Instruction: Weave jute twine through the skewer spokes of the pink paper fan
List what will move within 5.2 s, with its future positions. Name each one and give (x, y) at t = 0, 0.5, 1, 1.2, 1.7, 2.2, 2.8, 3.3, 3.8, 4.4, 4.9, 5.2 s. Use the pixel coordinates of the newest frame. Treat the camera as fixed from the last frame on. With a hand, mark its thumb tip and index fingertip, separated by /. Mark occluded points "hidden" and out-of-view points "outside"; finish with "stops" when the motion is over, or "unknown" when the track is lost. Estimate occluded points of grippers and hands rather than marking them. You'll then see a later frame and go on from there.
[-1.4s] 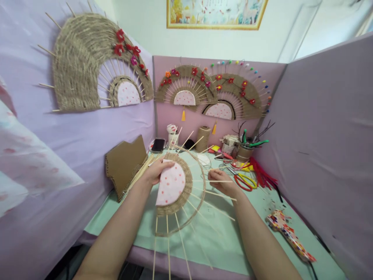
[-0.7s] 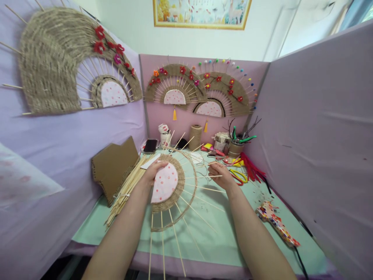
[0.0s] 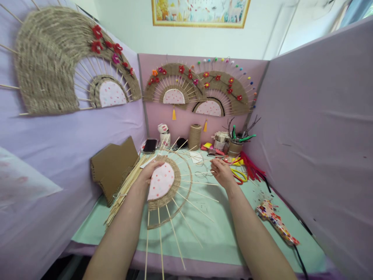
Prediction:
pink paper fan with skewer spokes: (167, 183) (167, 181) (170, 175) (169, 174) (169, 174) (168, 175) (166, 172) (169, 172) (181, 173) (181, 168) (177, 166) (173, 164)
loose strand of jute twine: (208, 164) (206, 166) (196, 168) (199, 166) (205, 167) (205, 170) (198, 170) (192, 165) (198, 163) (204, 160) (207, 163) (212, 163)
left hand: (166, 163)/(162, 163) (164, 162)/(162, 161) (162, 157)/(158, 158) (160, 157)/(156, 157) (160, 157)/(157, 157) (160, 158)/(155, 157) (156, 156)/(154, 155) (160, 157)/(157, 157) (171, 161)/(172, 161) (179, 168)/(180, 163) (175, 165)/(176, 160) (172, 162)/(172, 158)
right hand: (213, 160)/(212, 162) (210, 161)/(209, 164) (201, 170)/(198, 170) (203, 168)/(200, 167) (212, 162)/(211, 164) (213, 161)/(215, 165) (202, 169)/(202, 174) (199, 175)/(195, 163) (198, 165)/(196, 159) (204, 163)/(203, 157) (208, 162)/(207, 161) (215, 159)/(213, 158)

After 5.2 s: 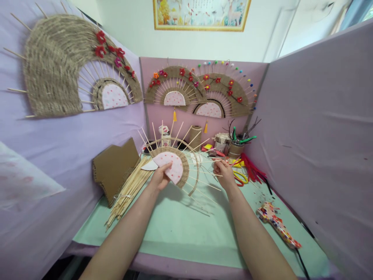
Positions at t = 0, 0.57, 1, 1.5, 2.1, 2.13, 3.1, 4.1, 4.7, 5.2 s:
pink paper fan with skewer spokes: (174, 165) (167, 162) (165, 160) (164, 161) (160, 158) (160, 158) (162, 158) (161, 159) (165, 154) (178, 166)
loose strand of jute twine: (212, 165) (215, 164) (203, 170) (199, 172) (199, 167) (200, 167) (197, 179) (198, 179) (211, 177) (205, 190)
left hand: (172, 164)/(172, 159) (168, 161)/(166, 156) (164, 159)/(162, 155) (163, 158)/(162, 154) (161, 157)/(157, 153) (161, 157)/(156, 153) (162, 157)/(160, 153) (162, 158)/(158, 153) (166, 154)/(163, 150) (175, 165)/(176, 160)
right hand: (215, 160)/(213, 160) (219, 159)/(216, 160) (214, 159)/(202, 169) (217, 160)/(197, 171) (205, 165)/(199, 168) (205, 165)/(200, 168) (200, 184)/(196, 182) (201, 183)/(197, 182) (211, 186)/(212, 176) (203, 194)/(202, 197)

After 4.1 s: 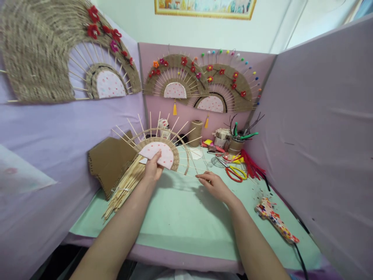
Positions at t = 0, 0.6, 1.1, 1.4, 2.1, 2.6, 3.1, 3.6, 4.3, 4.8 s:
pink paper fan with skewer spokes: (160, 152) (164, 148) (177, 161) (166, 184) (165, 189) (174, 202) stops
spool of jute twine: (195, 133) (195, 133) (195, 133) (195, 133) (195, 133) (195, 133) (194, 133) (193, 134) (211, 166) (255, 162)
loose strand of jute twine: (197, 174) (211, 172) (204, 184) (202, 176) (196, 168) (196, 168) (189, 165) (188, 170) (192, 175) (196, 180)
floral patterned glue gun: (276, 219) (276, 219) (276, 219) (276, 219) (273, 213) (272, 202) hidden hidden (274, 199) (274, 199)
left hand: (161, 152)/(157, 147) (165, 148)/(162, 144) (175, 159)/(175, 154) (165, 180)/(165, 175) (161, 188)/(163, 180) (158, 196)/(157, 202) (185, 166)/(185, 172) (184, 175)/(183, 181) unknown
right hand: (201, 178)/(196, 177) (210, 181)/(212, 172) (202, 189)/(200, 192) (197, 198)/(190, 197) (274, 224)/(283, 226) (271, 204)/(281, 205) (198, 134)/(200, 124) (191, 128)/(196, 127) (237, 147)/(227, 147) (282, 162)/(282, 152)

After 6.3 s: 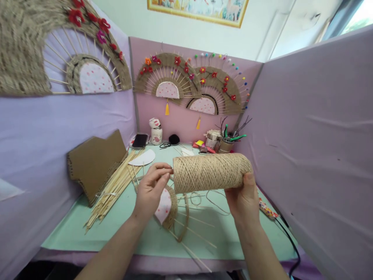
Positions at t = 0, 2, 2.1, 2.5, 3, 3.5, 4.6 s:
spool of jute twine: (212, 173) (186, 149) (190, 150) (203, 168) (190, 179) (180, 192) (160, 177)
loose strand of jute twine: (216, 202) (221, 219) (221, 219) (205, 199) (214, 214) (225, 233) (225, 233)
left hand: (167, 174)/(175, 175) (156, 153)/(166, 154) (159, 153)/(169, 154) (165, 166)/(174, 164) (161, 173)/(168, 173) (146, 169)/(154, 167) (130, 165)/(131, 163)
right hand: (247, 171)/(239, 161) (264, 206)/(267, 191) (264, 206)/(267, 191) (207, 183)/(208, 193) unknown

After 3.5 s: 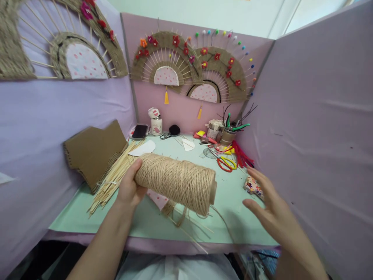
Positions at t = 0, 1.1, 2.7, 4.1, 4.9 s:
spool of jute twine: (176, 181) (157, 166) (163, 167) (148, 178) (163, 169)
loose strand of jute twine: (221, 220) (221, 220) (221, 220) hidden (224, 197)
left hand: (141, 159)/(150, 157) (126, 154)/(127, 152) (133, 151)/(136, 149) (125, 145)/(129, 146) (125, 151)/(130, 149)

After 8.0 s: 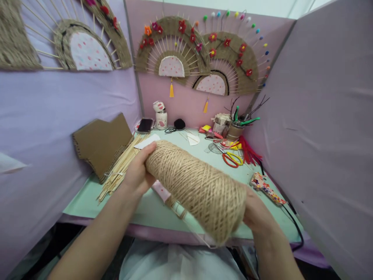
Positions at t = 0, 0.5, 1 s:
spool of jute twine: (195, 189) (161, 142) (186, 187)
left hand: (156, 143)/(165, 146) (127, 132)/(133, 134) (156, 142)/(162, 144)

